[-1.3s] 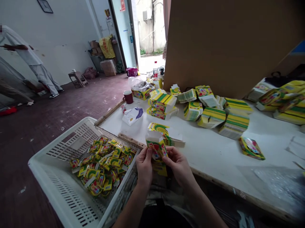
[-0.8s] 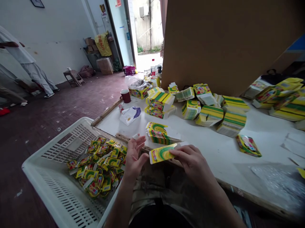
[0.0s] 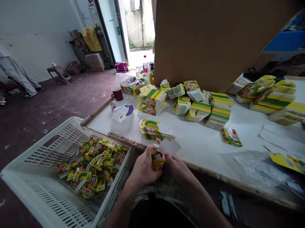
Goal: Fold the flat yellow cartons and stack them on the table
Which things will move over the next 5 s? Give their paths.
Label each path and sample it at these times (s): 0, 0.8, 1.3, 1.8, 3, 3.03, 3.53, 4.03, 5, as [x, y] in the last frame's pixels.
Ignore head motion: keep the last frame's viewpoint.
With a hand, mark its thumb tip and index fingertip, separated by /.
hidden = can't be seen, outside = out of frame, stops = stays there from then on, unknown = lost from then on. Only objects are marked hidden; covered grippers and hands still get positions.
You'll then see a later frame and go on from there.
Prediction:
yellow carton: [160, 157] [155, 156] [152, 153] [152, 151] [156, 146] [155, 146] [159, 149] [87, 149] hidden
yellow carton: [151, 125] [151, 125] [151, 125] [151, 125] [151, 125] [151, 125] [151, 125] [153, 125] [131, 151]
left hand: [160, 166]/[157, 146] [156, 163]/[152, 143] [154, 159]/[146, 139] [154, 158]/[146, 141] [151, 147]/[143, 139] [150, 147]/[143, 139] [154, 150]/[149, 143] [94, 147]/[105, 145] [115, 150]/[135, 144]
right hand: [163, 151]/[154, 142] [156, 164]/[151, 147] [154, 159]/[148, 145] [156, 157]/[153, 138] [164, 146]/[163, 133] [163, 148]/[162, 133] [165, 143]/[165, 136] [160, 130]/[160, 125] [139, 168]/[141, 153]

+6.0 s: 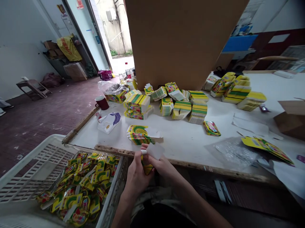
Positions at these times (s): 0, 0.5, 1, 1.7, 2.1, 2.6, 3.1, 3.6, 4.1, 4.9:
yellow carton: [149, 160] [144, 158] [141, 161] [140, 157] hidden hidden hidden hidden hidden hidden
yellow carton: [138, 131] [138, 131] [138, 131] [138, 131] [139, 131] [122, 162] [131, 158] [140, 166] [150, 164] [145, 161]
left hand: [151, 168]/[143, 151] [147, 165]/[140, 150] [147, 168]/[142, 152] [145, 162]/[137, 149] [99, 155]/[111, 150] [115, 158]/[126, 151] [127, 154]/[129, 152] [155, 172]/[146, 154] [155, 173]/[150, 157] [148, 166]/[140, 153]
right hand: [145, 154]/[142, 146] [148, 161]/[142, 145] [149, 164]/[142, 161] [143, 172]/[144, 142] [144, 135]/[144, 127] [135, 171]/[133, 153] [145, 158]/[142, 158] [149, 160]/[147, 145] [149, 158]/[145, 145] [151, 165]/[145, 158]

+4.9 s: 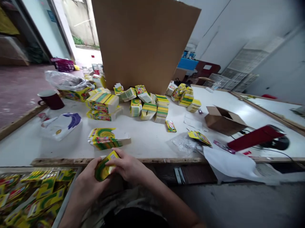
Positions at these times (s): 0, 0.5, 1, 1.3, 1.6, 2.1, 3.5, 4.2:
yellow carton: [103, 134] [103, 134] [102, 135] [102, 136] [102, 134] [75, 173] [118, 170] [131, 175]
right hand: [113, 170]/[107, 163] [110, 152]/[113, 135] [108, 142]/[108, 136] [109, 141]/[111, 133] [110, 141]/[112, 131] [88, 190]/[95, 162] [124, 178]/[116, 174] [130, 174]/[130, 150]

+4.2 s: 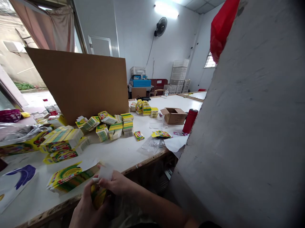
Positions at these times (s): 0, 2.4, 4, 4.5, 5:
yellow carton: [68, 174] [62, 178] [14, 227] [25, 223] [32, 222]
right hand: [93, 189]/[94, 170] [68, 181]/[70, 175] outside/[44, 206] outside/[41, 213] outside/[36, 217]

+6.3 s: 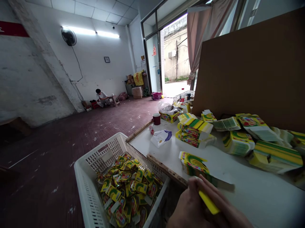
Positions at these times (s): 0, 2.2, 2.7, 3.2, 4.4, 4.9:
yellow carton: [194, 160] [173, 183] [188, 180] [197, 184] [223, 203] [201, 201]
left hand: [222, 222]/[208, 186] [169, 176]/[183, 178] [182, 174]/[185, 174] [186, 176]/[189, 179] [230, 227]/[214, 189] [210, 201]/[200, 181]
right hand: [212, 204]/[199, 184] [190, 203]/[187, 193] [197, 193]/[191, 187] [204, 190]/[200, 187] [224, 187]/[237, 177] [207, 202]/[196, 179]

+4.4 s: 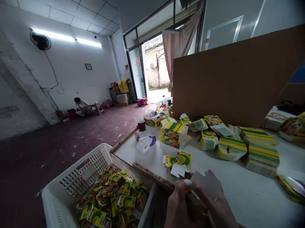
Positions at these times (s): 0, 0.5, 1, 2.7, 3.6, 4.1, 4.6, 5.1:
yellow carton: [199, 196] [184, 199] [183, 196] hidden hidden hidden hidden hidden
yellow carton: [178, 161] [178, 161] [178, 161] [155, 178] [161, 185] [167, 186] [168, 182] [182, 193]
left hand: [204, 217]/[190, 185] [189, 197]/[181, 180] [193, 213]/[179, 180] [148, 171]/[159, 167] unknown
right hand: [196, 181]/[207, 170] [185, 199]/[176, 179] [192, 205]/[183, 197] [182, 196]/[175, 202] [171, 198]/[173, 182] [173, 202]/[174, 173] [176, 199]/[169, 181] [189, 201]/[182, 198]

